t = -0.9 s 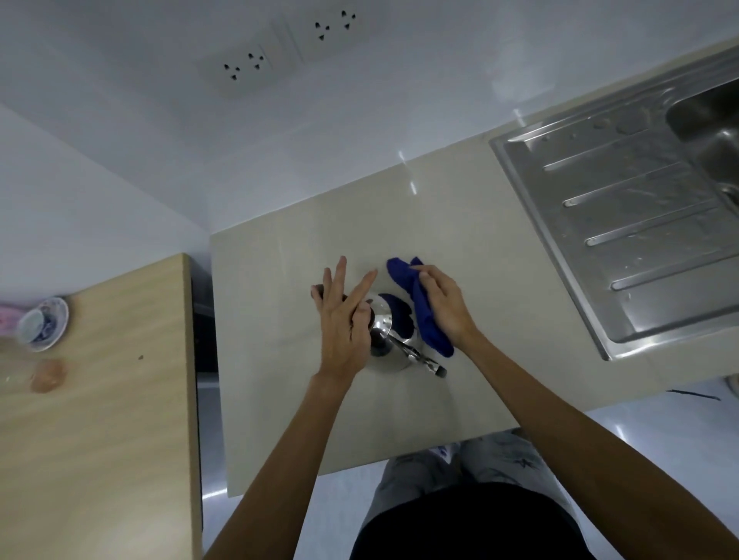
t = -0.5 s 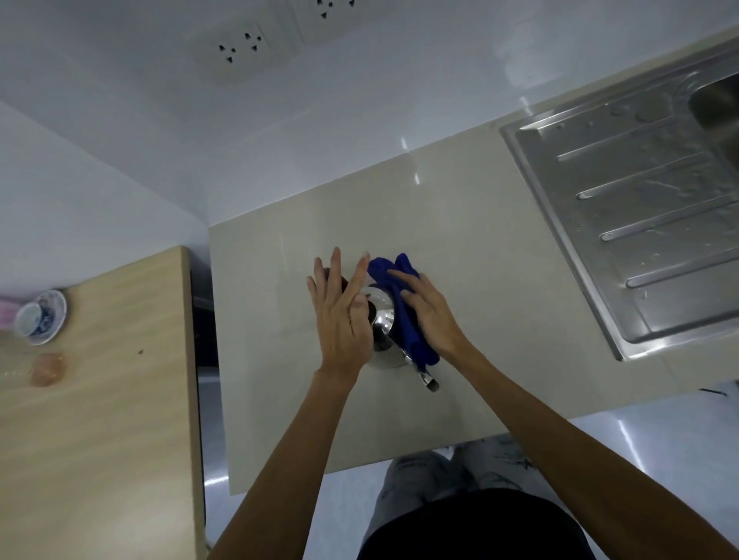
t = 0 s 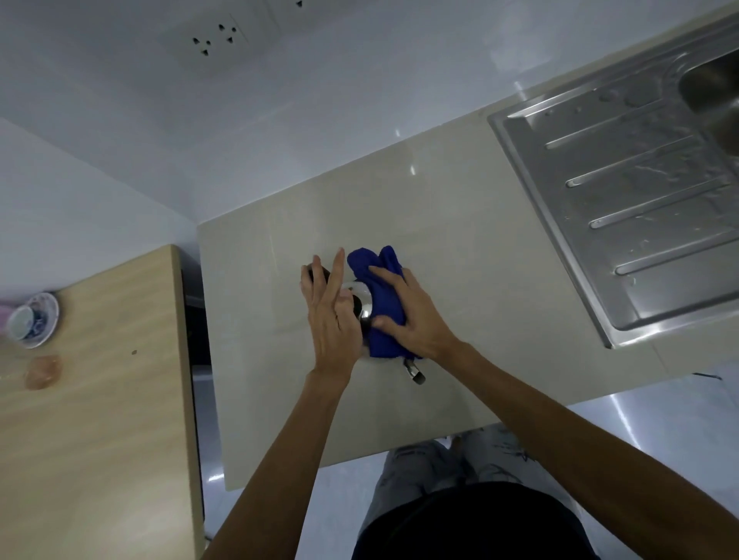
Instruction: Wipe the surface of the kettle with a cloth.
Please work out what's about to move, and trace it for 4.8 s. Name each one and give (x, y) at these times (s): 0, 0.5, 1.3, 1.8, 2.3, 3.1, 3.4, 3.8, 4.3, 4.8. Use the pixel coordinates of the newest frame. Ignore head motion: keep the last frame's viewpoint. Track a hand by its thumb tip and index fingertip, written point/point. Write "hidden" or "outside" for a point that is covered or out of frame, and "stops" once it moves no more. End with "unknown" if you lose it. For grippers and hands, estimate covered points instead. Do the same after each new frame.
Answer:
blue cloth: (382, 301) (400, 292) (383, 281) (389, 283) (385, 282) (407, 298) (413, 303) (409, 320) (383, 306) (417, 330)
left hand: (336, 288)/(335, 251) (339, 293)/(340, 253) (336, 297)/(340, 256) (339, 297)/(347, 244) (337, 298)/(344, 247) (342, 292)/(357, 246) (337, 294)/(345, 251) (340, 292)/(351, 249) (339, 283)/(345, 245) (337, 286)/(347, 256)
right hand: (367, 312)/(367, 272) (387, 277)/(376, 262) (369, 267)/(357, 259) (381, 278)/(369, 254) (379, 283)/(367, 264) (398, 288)/(383, 272) (407, 292)/(390, 278) (400, 317)/(399, 293) (363, 286)/(357, 265) (410, 303)/(407, 280)

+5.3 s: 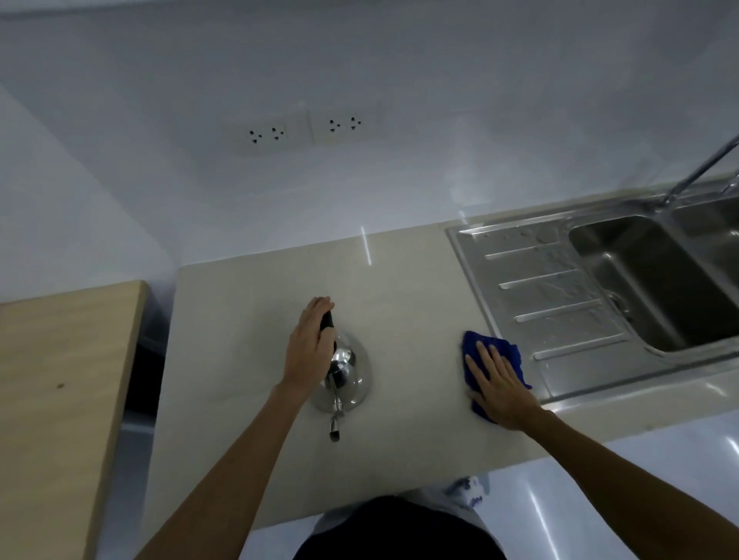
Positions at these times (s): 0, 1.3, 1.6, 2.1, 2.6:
stainless steel gooseneck kettle: (342, 369) (342, 376) (347, 384) (332, 364) (269, 300)
blue cloth: (491, 372) (480, 390) stops
left hand: (326, 328)/(334, 306) (302, 344)/(310, 346) (320, 404)/(311, 380) (300, 385)/(294, 365) (224, 308)/(223, 293)
right hand: (468, 379)/(476, 360) (393, 373)/(414, 348) (376, 333)/(387, 346) (357, 313)/(370, 327) (298, 263)/(313, 273)

